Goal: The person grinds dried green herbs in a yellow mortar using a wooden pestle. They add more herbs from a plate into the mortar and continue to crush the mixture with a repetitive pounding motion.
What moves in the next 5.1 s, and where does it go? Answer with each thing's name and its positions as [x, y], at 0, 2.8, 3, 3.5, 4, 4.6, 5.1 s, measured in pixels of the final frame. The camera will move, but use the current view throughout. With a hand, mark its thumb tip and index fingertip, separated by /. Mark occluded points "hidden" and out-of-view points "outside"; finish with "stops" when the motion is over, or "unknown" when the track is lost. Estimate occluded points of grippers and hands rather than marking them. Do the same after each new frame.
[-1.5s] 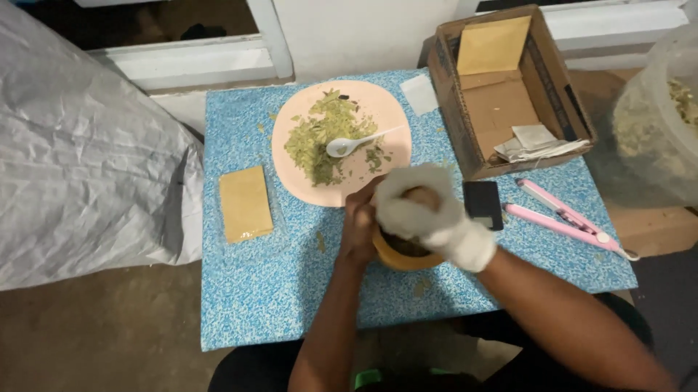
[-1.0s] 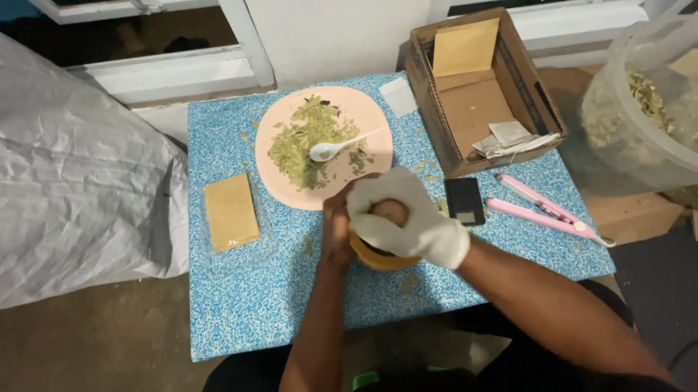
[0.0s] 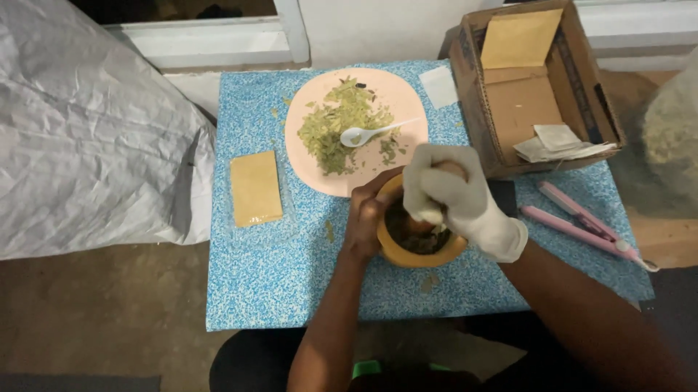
wooden pestle: [432, 201] [434, 210] [415, 201] [430, 217] [435, 222] [433, 230] [422, 215]
right hand: [411, 182]/[416, 203] [405, 205]/[414, 225] [377, 197]/[390, 211] [393, 201]/[397, 220] [419, 190]/[428, 227] [409, 206]/[427, 235] [392, 203]/[397, 216]

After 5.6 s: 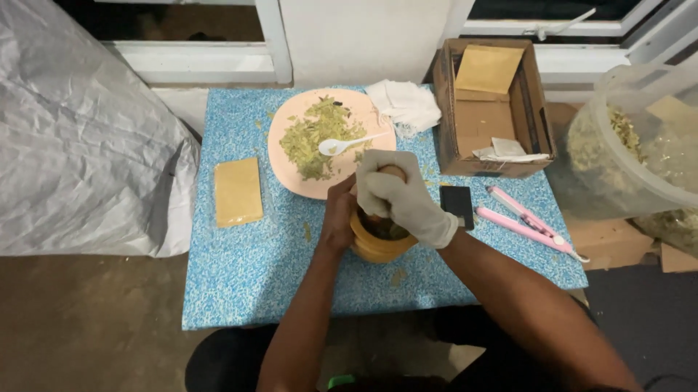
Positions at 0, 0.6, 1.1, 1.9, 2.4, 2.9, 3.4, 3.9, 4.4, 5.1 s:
wooden pestle: [385, 196] [385, 195] [400, 191] [387, 196] [394, 191] [391, 189] [392, 195] [392, 214] [400, 209] [482, 127]
right hand: [360, 177]/[368, 194] [359, 181]/[369, 193] [382, 162]/[392, 185] [360, 177]/[367, 194] [367, 173]/[372, 185] [359, 176]/[367, 195] [356, 201]/[366, 165] [369, 230]/[367, 205] [386, 225]/[382, 201] [491, 96]/[483, 98]

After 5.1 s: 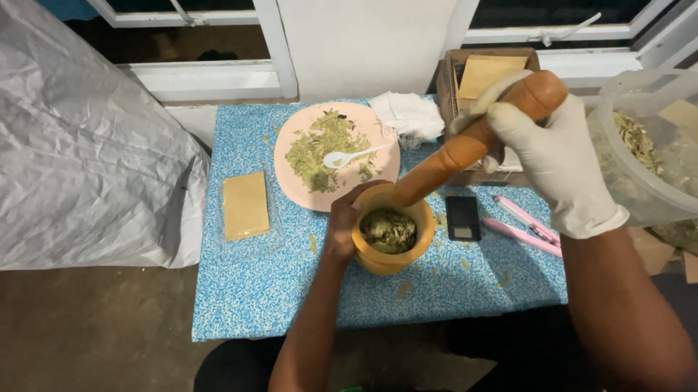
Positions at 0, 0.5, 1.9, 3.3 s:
yellow mortar: [390, 231] [391, 229] [390, 227] [275, 239]
wooden pestle: [478, 139] [489, 115] [404, 155] [240, 207]
left hand: [374, 200]/[384, 184] [370, 201]/[382, 183] [364, 227]/[380, 184] [244, 241]/[247, 208]
right hand: [484, 109]/[477, 110] [521, 70]/[498, 81] [391, 119]/[390, 114] [386, 180]/[377, 174]

